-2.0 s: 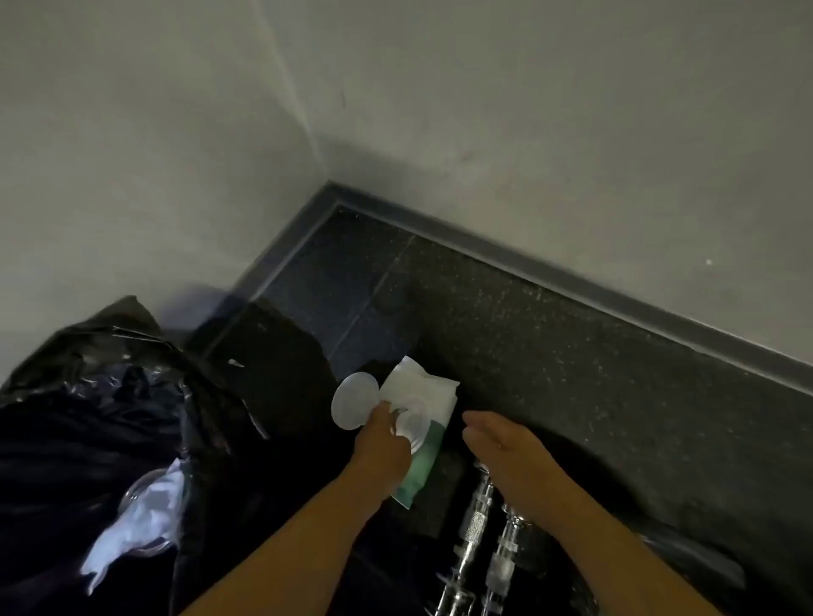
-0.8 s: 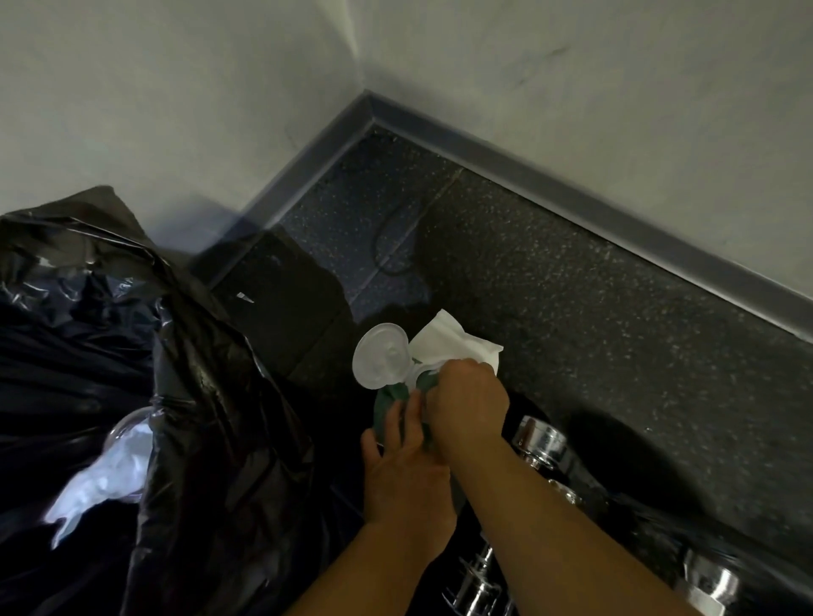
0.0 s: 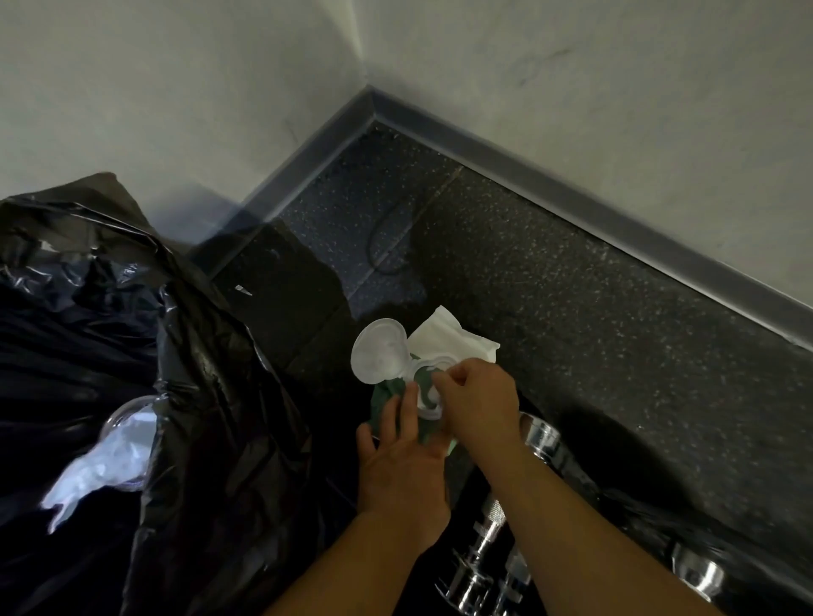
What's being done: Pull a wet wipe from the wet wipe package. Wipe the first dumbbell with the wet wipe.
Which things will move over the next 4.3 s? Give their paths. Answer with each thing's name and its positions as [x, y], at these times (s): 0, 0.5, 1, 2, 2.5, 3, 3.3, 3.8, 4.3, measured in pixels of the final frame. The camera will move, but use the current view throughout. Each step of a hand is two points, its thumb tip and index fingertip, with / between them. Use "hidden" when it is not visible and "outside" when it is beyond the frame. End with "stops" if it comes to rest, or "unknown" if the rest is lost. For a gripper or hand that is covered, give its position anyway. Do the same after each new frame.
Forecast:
white wet wipe: [433, 395] [440, 389] [441, 389] [523, 319] outside hidden hidden hidden hidden
left hand: [441, 474]/[455, 405] [445, 471]/[456, 402] [445, 470]/[457, 398] [461, 428]/[437, 357] [656, 373]/[591, 361] unknown
right hand: [441, 367]/[443, 385] [444, 404]/[452, 409] [451, 395]/[454, 400] [582, 305]/[574, 304] outside unknown

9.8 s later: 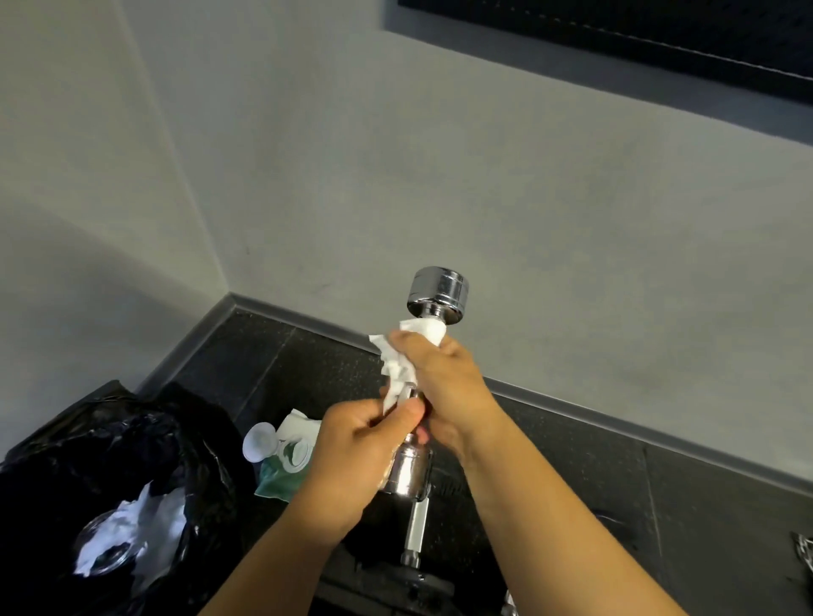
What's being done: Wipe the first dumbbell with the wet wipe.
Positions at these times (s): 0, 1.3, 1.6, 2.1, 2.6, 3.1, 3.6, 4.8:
white wet wipe: [404, 354] [418, 345] [419, 342] [394, 365] [409, 380] [389, 454] [389, 440] [363, 482]
small chrome dumbbell: [419, 381] [424, 386] [422, 374] [411, 378] [428, 375] [393, 429] [387, 413] [376, 423]
left hand: [422, 397]/[428, 427] [420, 405]/[426, 435] [423, 389]/[439, 418] [414, 395]/[424, 410] [352, 383]/[376, 394] [391, 362]/[402, 370] [390, 359]/[393, 372] [362, 346]/[386, 352]
right hand: [387, 333]/[389, 337] [398, 311]/[390, 322] [391, 305]/[387, 324] [371, 357]/[360, 358] [387, 364]/[398, 360] [356, 452]/[346, 453] [374, 468]/[378, 446] [351, 504]/[338, 490]

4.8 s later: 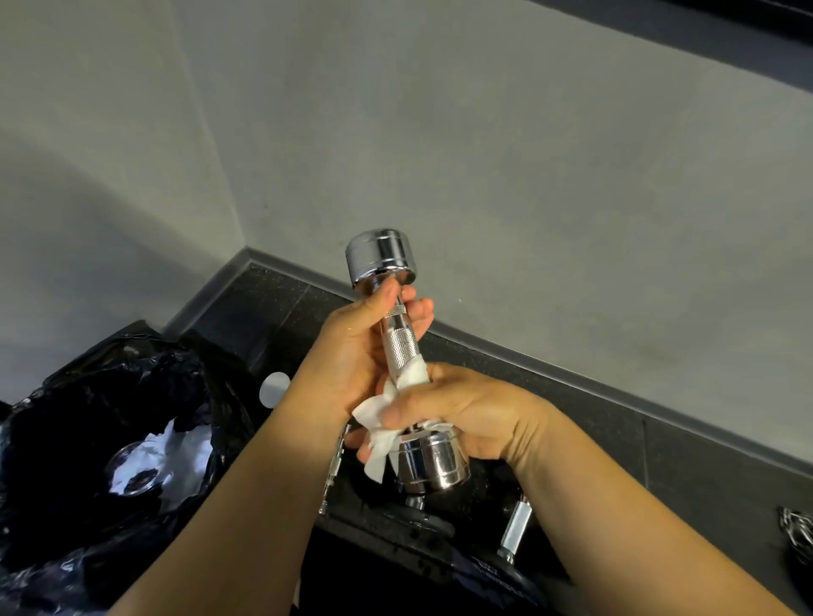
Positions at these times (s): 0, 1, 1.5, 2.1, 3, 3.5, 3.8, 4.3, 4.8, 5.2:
white wet wipe: [391, 410] [395, 401] [390, 397] [391, 364] [405, 358] [404, 390] [482, 349] [648, 394] outside outside
small chrome dumbbell: [405, 358] [401, 360] [388, 350] [383, 339] [350, 328] [378, 332] [409, 336] [539, 353] [634, 368] [704, 354]
left hand: [395, 285]/[415, 295] [407, 298]/[416, 297] [376, 281]/[389, 290] [388, 302]/[388, 305] [331, 286]/[333, 293] unknown
right hand: [380, 428]/[368, 415] [359, 386]/[361, 390] [356, 396]/[351, 413] [384, 381]/[392, 370] [377, 378]/[409, 312] [400, 384]/[402, 317] [463, 363]/[473, 305] [592, 331]/[602, 357] outside unknown

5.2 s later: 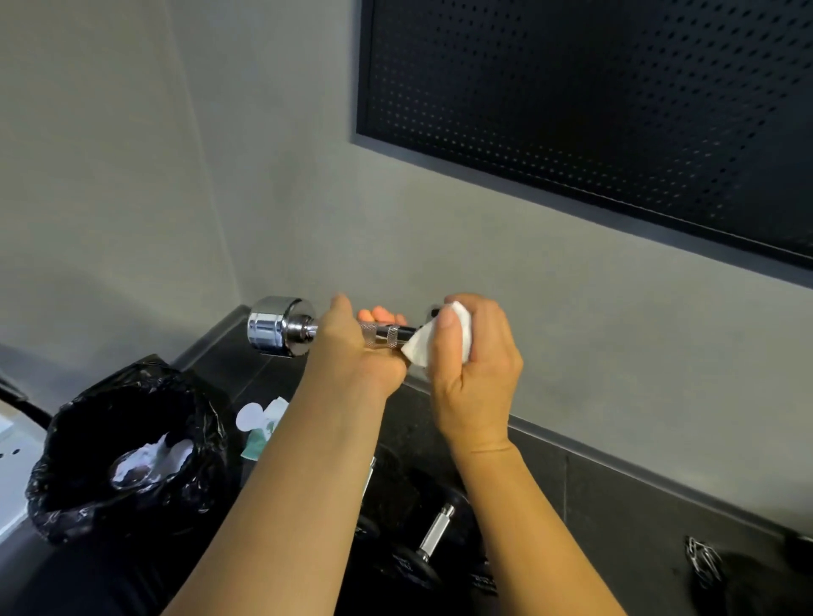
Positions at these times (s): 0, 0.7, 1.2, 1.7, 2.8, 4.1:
white wet wipe: [436, 335] [413, 323] [404, 318] [391, 322] [440, 296] [390, 263]
small chrome dumbbell: [362, 333] [335, 317] [330, 317] [317, 319] [346, 314] [356, 351]
left hand: [344, 285]/[369, 301] [314, 251]/[347, 288] [319, 265]/[351, 300] [304, 265]/[338, 291] [334, 263]/[360, 292] [391, 319]/[382, 327]
right hand: [451, 309]/[443, 308] [436, 296]/[424, 337] [414, 294]/[406, 317] [423, 281]/[363, 304] [451, 262]/[408, 299] [417, 230]/[394, 242]

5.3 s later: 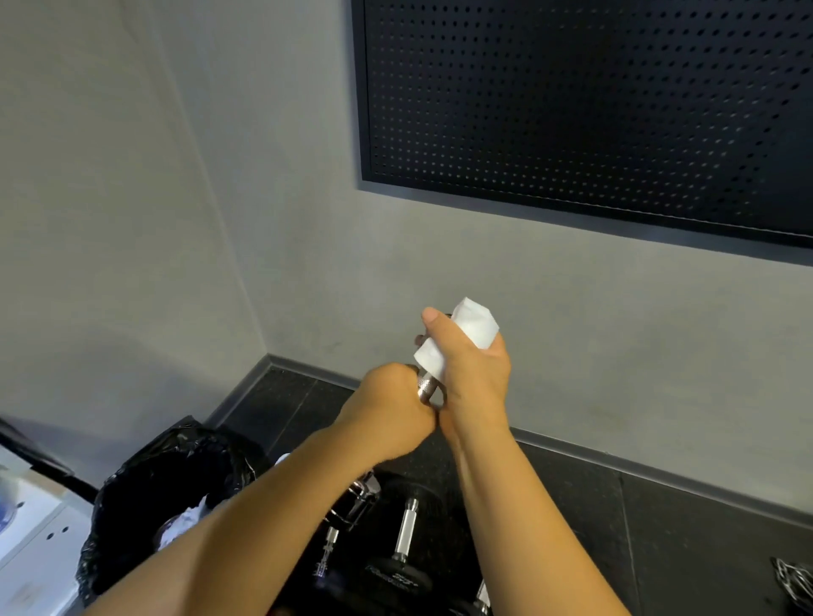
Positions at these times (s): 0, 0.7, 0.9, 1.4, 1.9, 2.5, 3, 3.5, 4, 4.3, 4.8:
white wet wipe: [462, 333] [472, 336] [470, 336] [469, 338] [440, 349] [434, 358] [427, 390] [431, 367] [420, 377] [408, 449] [366, 474]
small chrome dumbbell: [401, 417] [405, 416] [398, 417] [390, 417] [372, 418] [372, 427] [373, 434] [377, 442] [369, 451] [362, 460] [352, 468]
left hand: [428, 400]/[429, 411] [433, 394]/[423, 374] [427, 403]/[423, 409] [425, 390]/[415, 390] [423, 419]/[402, 412] [410, 423]/[384, 434] [425, 431]/[396, 448] [415, 427]/[397, 435] [407, 434]/[390, 435] [384, 433]/[382, 446] [363, 443]/[359, 452]
right hand: [422, 314]/[451, 307] [436, 317]/[460, 313] [430, 312]/[448, 308] [435, 315]/[458, 309] [465, 308]/[418, 306] [406, 311]/[382, 331] [400, 342]/[392, 348] [436, 338]/[417, 348] [419, 361]/[408, 356] [412, 407]/[408, 425] [361, 453]/[364, 455]

